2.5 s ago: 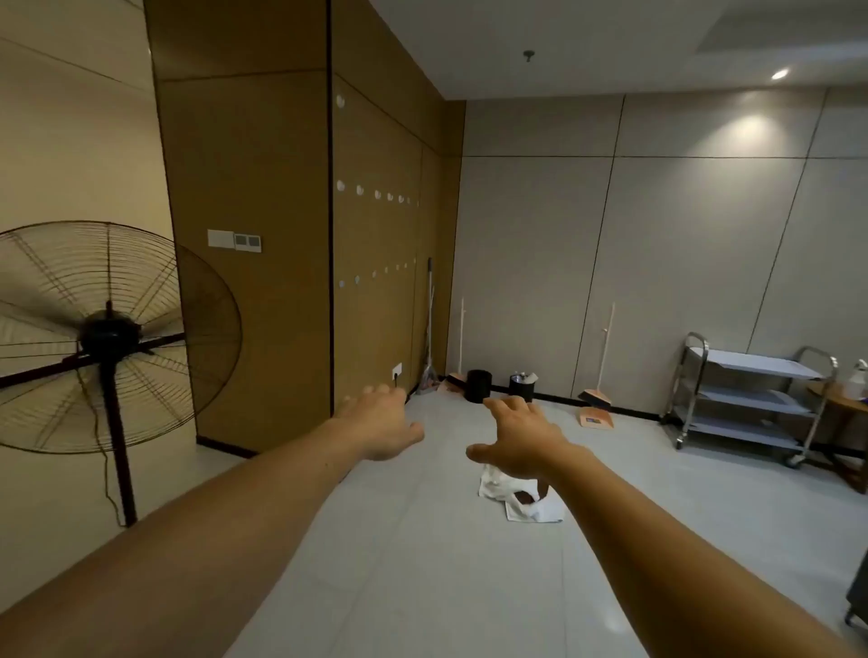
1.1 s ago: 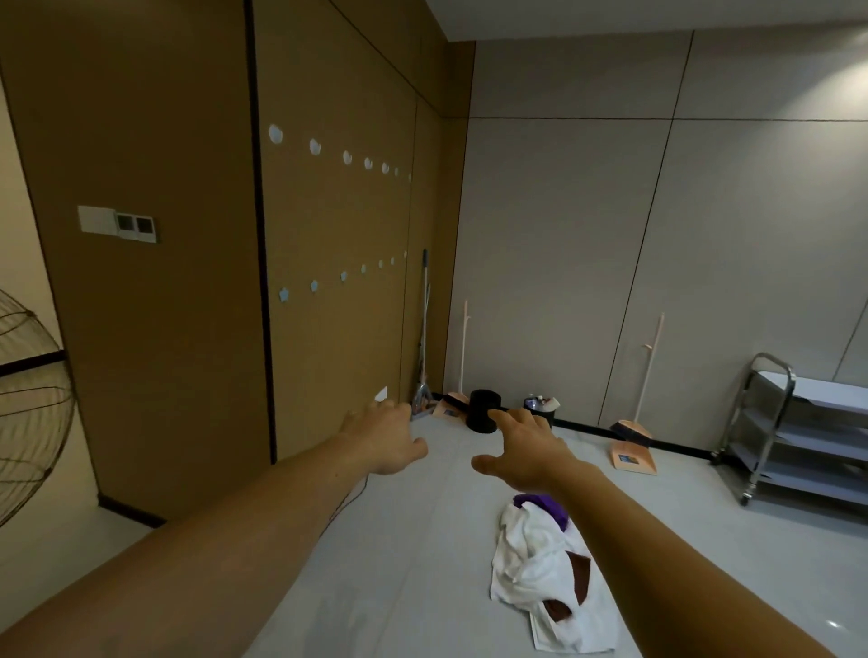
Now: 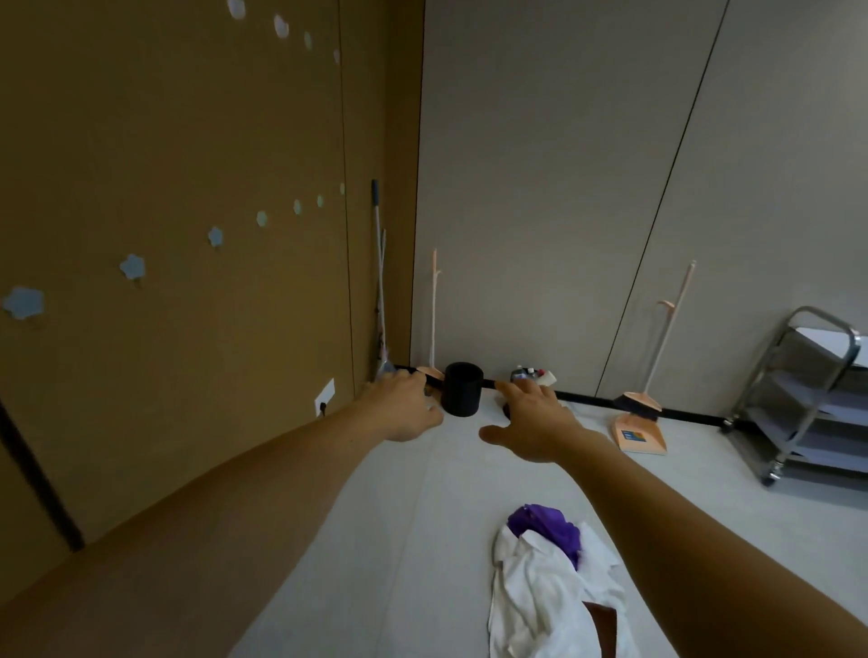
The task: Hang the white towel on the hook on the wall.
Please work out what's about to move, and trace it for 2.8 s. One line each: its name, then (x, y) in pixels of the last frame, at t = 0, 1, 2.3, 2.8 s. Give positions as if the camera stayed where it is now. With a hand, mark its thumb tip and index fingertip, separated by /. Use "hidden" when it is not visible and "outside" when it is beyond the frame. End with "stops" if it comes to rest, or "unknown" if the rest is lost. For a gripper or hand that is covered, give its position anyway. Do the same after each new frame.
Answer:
white towel: (545, 597) (545, 597) (549, 575) (575, 472)
left hand: (440, 409)/(427, 390) (561, 444)/(554, 437) (546, 542)/(547, 535) (569, 433)/(577, 431)
right hand: (477, 431)/(495, 381) (568, 453)/(587, 450) (573, 552)/(572, 555) (584, 402)/(582, 402)

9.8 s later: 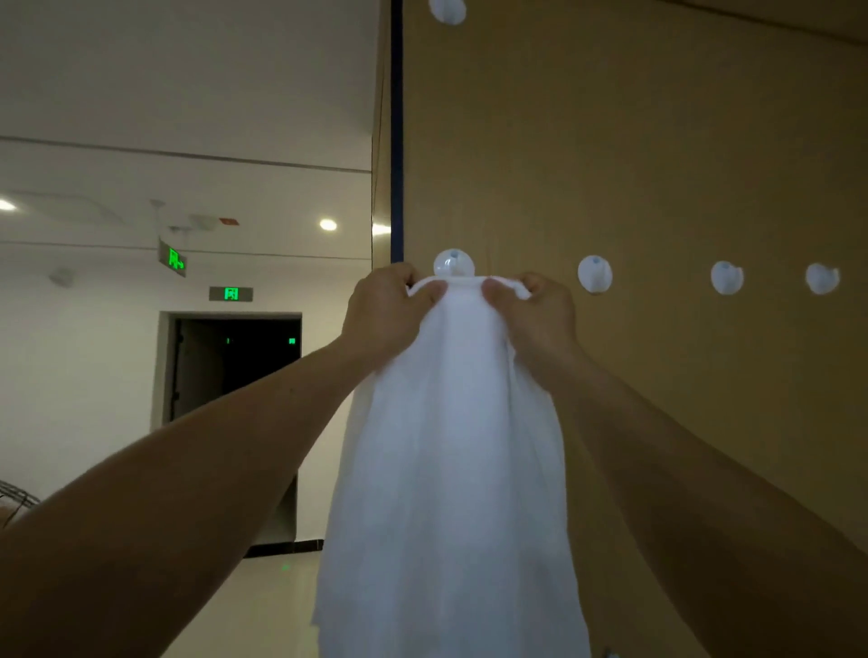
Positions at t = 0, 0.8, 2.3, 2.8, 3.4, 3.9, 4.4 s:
white towel: (454, 482) (456, 432) (480, 473) (487, 494) stops
left hand: (438, 279)/(422, 303) (418, 291)/(405, 304) (453, 405)/(442, 385) (434, 562)/(436, 573) unknown
right hand: (487, 283)/(493, 299) (476, 288)/(489, 294) (474, 415)/(478, 395) (547, 557)/(555, 623) unknown

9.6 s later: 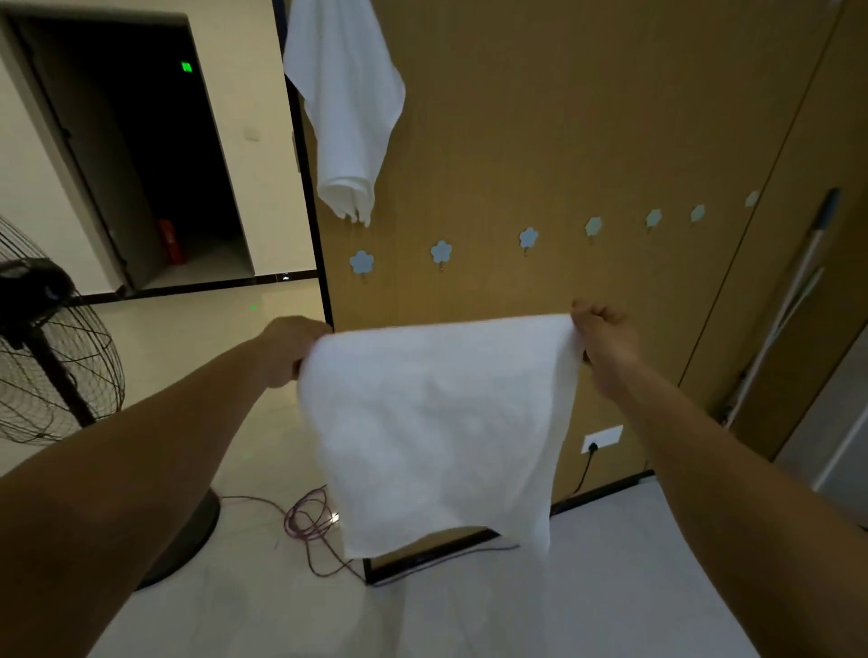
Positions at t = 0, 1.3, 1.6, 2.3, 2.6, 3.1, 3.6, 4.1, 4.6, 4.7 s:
white towel: (437, 427) (435, 438) (450, 450) (446, 426) (415, 403) (366, 349) (377, 330) (380, 338) (369, 343) (369, 345)
left hand: (331, 334)/(333, 334) (318, 326)/(311, 331) (359, 372)/(356, 382) (352, 349)/(341, 363) (320, 330)/(304, 331) (334, 286)/(329, 279) (344, 268)/(343, 285) (359, 305)/(356, 312) (321, 344)/(311, 332) (333, 324)/(321, 307)
right hand: (572, 310)/(566, 310) (518, 343)/(537, 361) (524, 365)/(539, 355) (518, 357)/(531, 339) (484, 305)/(502, 315) (392, 282)/(393, 284) (383, 263)/(385, 276) (377, 295)/(384, 305) (398, 321)/(398, 310) (396, 310)/(399, 301)

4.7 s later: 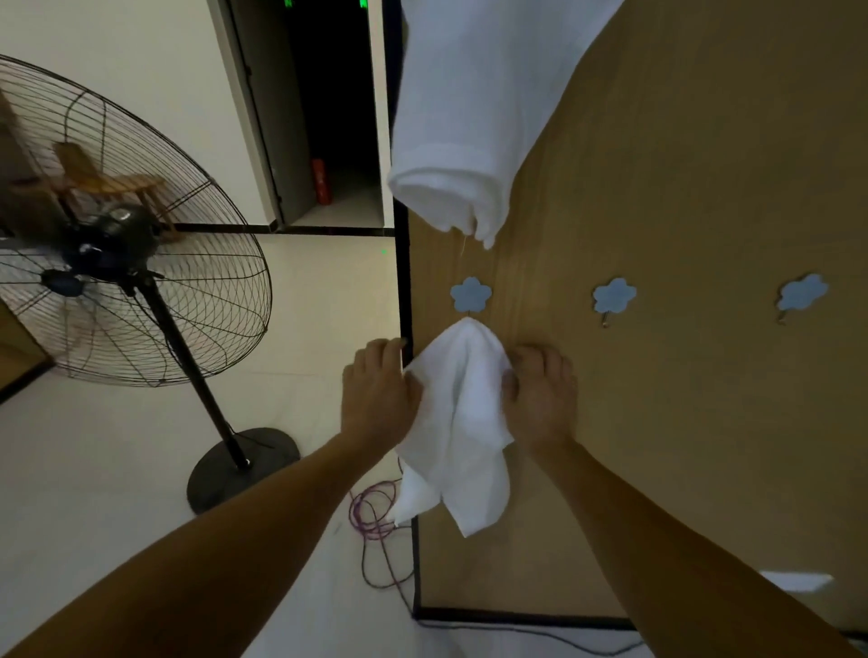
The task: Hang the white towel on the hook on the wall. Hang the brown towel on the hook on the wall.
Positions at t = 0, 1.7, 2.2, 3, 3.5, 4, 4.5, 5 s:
white towel: (457, 421) (446, 442) (465, 445) (453, 509) hidden hidden hidden hidden
left hand: (410, 377)/(399, 346) (455, 364)/(468, 307) (472, 349)/(484, 324) outside unknown
right hand: (511, 373)/(519, 355) (471, 431)/(485, 398) (507, 535)/(519, 514) outside unknown

